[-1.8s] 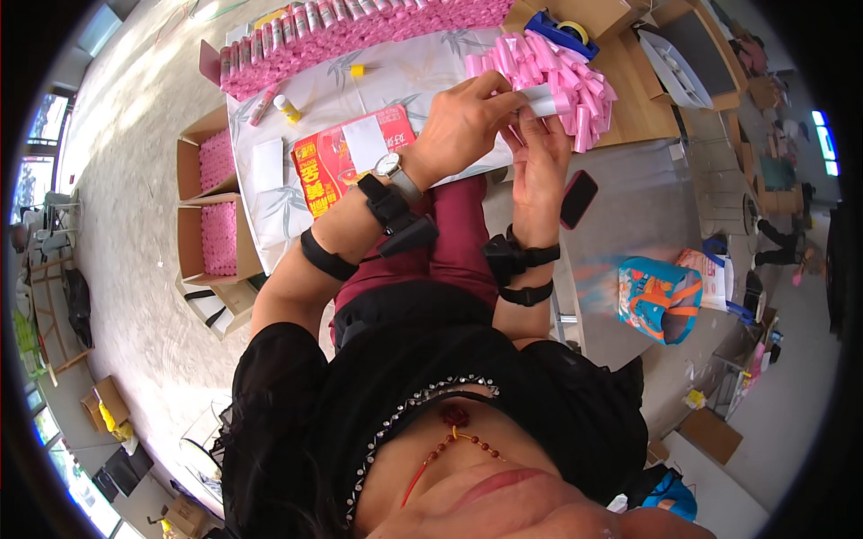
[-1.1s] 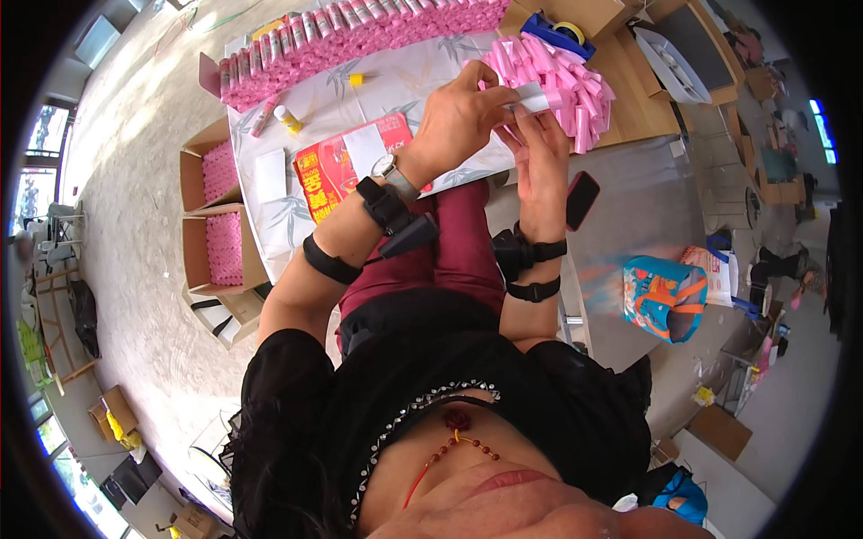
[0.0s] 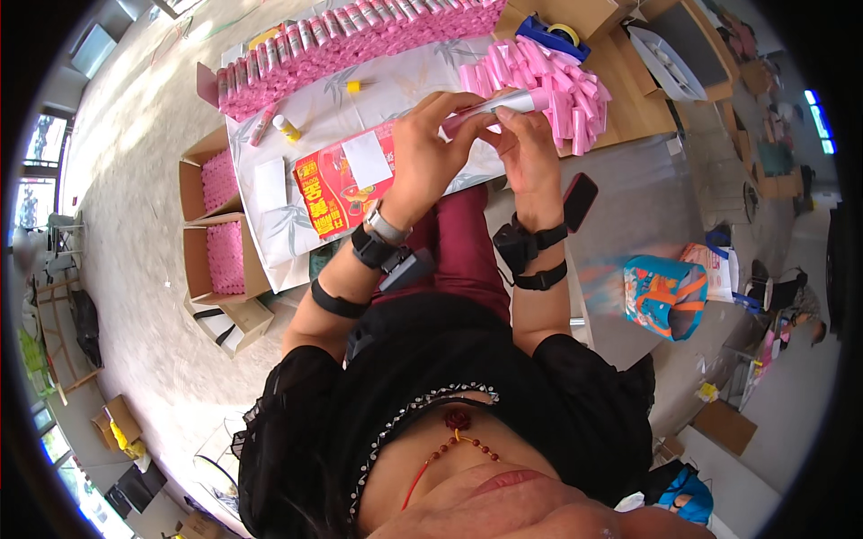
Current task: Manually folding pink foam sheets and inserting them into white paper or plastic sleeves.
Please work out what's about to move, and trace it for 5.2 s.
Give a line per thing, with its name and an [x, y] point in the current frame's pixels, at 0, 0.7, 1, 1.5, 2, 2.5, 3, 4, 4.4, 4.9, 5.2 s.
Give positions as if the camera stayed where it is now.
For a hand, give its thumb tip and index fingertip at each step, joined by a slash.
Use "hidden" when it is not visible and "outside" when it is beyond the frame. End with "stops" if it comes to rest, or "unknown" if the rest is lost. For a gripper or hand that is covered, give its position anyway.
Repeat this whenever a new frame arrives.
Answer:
pink roll with white printed paper sleeve: [496, 109] [479, 133] [465, 135] [467, 136] [455, 145] [455, 156] [436, 148] outside hidden hidden hidden
left hand: [488, 123]/[481, 105] [445, 138]/[449, 122] [436, 133]/[440, 120] [450, 159]/[450, 120] [435, 159]/[442, 130] [417, 170]/[428, 150] [406, 165]/[404, 141] [390, 156]/[378, 144] [392, 155]/[383, 144] [401, 172]/[394, 164] [403, 180]/[397, 173]
right hand: [504, 111]/[496, 95] [468, 151]/[478, 121] [469, 158]/[467, 124] [475, 150]/[473, 119] [477, 153]/[475, 130] [483, 156]/[497, 144] [464, 154]/[460, 124] outside/[493, 2] outside/[503, 5] [531, 109]/[534, 103] [541, 142]/[547, 138]

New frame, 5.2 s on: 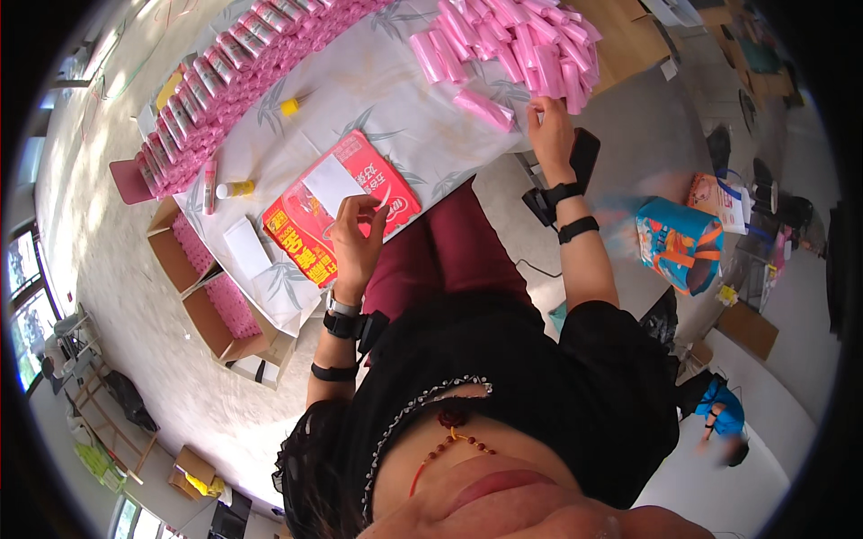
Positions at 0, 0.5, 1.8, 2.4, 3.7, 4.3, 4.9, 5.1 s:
plain pink roll: [550, 73] [571, 85] [426, 207] [435, 257] [375, 259] [370, 276] [412, 287] [413, 287]
left hand: [384, 209]/[375, 203] [387, 221]/[379, 216] [434, 234]/[433, 184] [430, 274]/[422, 250] [394, 267]/[376, 226] [390, 285]/[375, 240] [416, 289]/[417, 243] [412, 292]/[417, 246]
right hand: [530, 108]/[536, 102] [559, 100]/[579, 95] [430, 222]/[419, 210] [432, 263]/[421, 232] [421, 258]/[422, 233] [420, 279]/[430, 250] [410, 250]/[404, 236] [412, 241]/[407, 230]

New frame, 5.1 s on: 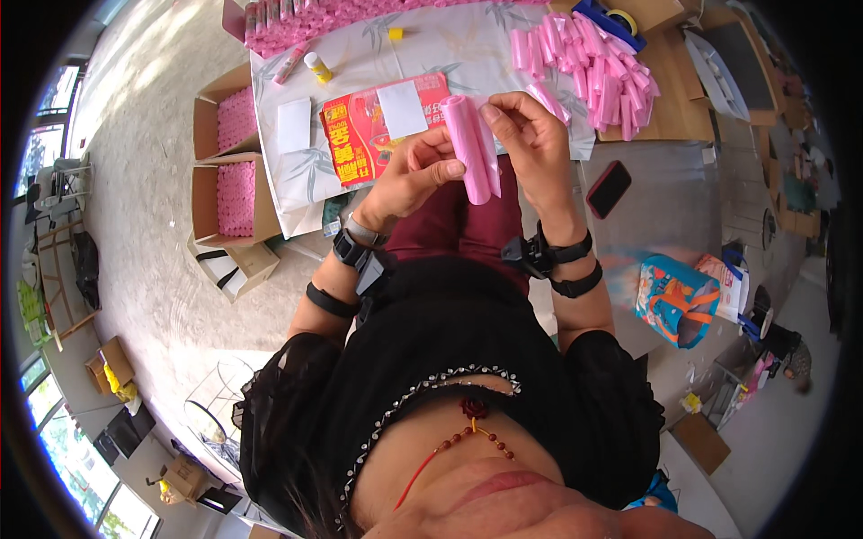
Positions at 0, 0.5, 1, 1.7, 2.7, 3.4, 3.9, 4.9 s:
plain pink roll: [469, 150] [462, 151] [440, 122] [421, 122] stops
left hand: [459, 167]/[478, 135] [451, 170]/[474, 138] [431, 137]/[448, 110] [403, 128]/[402, 115] [392, 124]/[388, 119] [393, 136]/[390, 128] stops
right hand: [486, 112]/[482, 109] [485, 113]/[480, 109] [485, 113]/[486, 106] [450, 126]/[453, 114] [429, 115]/[431, 108] [436, 119]/[434, 112] [433, 110]/[435, 112] [436, 106]/[438, 105]

